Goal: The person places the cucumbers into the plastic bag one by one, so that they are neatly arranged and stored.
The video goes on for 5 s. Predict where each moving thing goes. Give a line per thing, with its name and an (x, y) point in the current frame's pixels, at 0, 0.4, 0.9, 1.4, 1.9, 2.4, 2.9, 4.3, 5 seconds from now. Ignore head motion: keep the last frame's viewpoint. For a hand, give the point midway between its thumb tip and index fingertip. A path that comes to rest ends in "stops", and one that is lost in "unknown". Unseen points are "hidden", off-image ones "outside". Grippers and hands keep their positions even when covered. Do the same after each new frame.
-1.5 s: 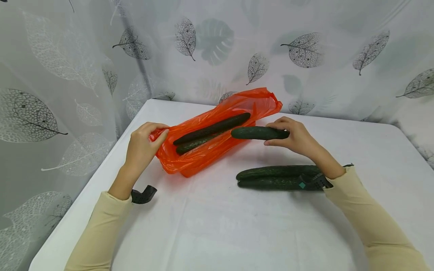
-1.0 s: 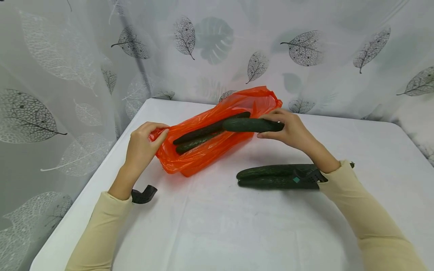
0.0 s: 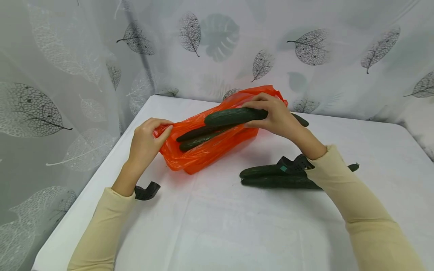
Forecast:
green cucumber: (256, 114) (248, 112) (233, 114) (225, 116) (218, 122) (217, 129) (220, 133) (228, 142) (229, 143)
right hand: (245, 117) (238, 115) (223, 117) (216, 120) (210, 126) (209, 132) (210, 139) (214, 150) (221, 150)

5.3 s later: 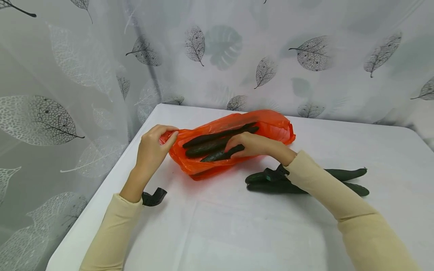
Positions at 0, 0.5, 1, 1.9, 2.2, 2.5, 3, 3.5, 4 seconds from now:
right hand: (230, 156) (240, 159) (247, 161) (277, 167) (285, 171) (290, 173) stops

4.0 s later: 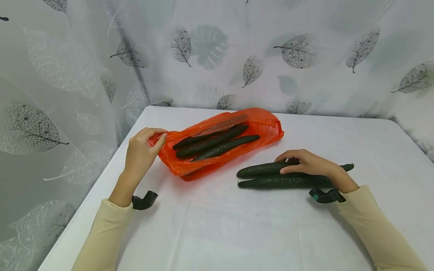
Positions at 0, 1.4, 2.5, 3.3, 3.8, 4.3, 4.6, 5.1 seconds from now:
green cucumber: (295, 166) (292, 154) (256, 145) (231, 143) (222, 141) (216, 136) (214, 134) (213, 128)
right hand: (281, 168) (279, 157) (245, 146) (221, 145) (212, 145) (206, 141) (204, 137) (204, 132)

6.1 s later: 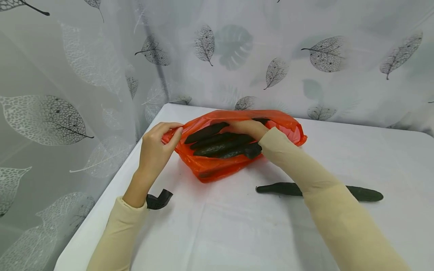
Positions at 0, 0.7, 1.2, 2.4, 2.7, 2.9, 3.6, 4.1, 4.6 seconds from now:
right hand: (214, 127) (216, 127) (216, 129) (217, 135) (219, 138) (225, 136) (246, 147) (272, 161) (290, 177)

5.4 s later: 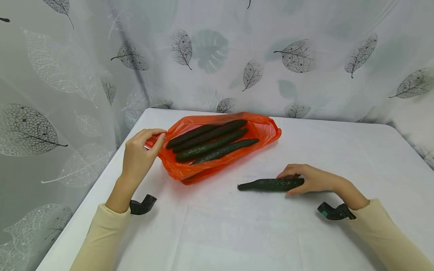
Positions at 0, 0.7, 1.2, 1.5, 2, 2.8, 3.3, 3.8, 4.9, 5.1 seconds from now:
green cucumber: (295, 184) (296, 184) (295, 182) (293, 174) (284, 160) (251, 142) (231, 138) (216, 142) (211, 130) (210, 128)
right hand: (283, 187) (287, 189) (286, 188) (285, 178) (282, 164) (251, 144) (237, 140) (218, 144) (206, 131) (205, 130)

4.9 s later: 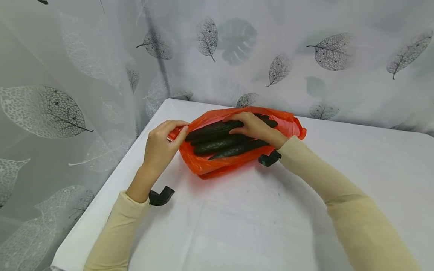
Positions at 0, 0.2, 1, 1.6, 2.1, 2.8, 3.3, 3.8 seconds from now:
green cucumber: (233, 126) (232, 124) (231, 117) (233, 116) stops
right hand: (228, 127) (226, 125) (223, 119) (221, 118) (221, 119) (224, 116) (230, 113) (236, 111)

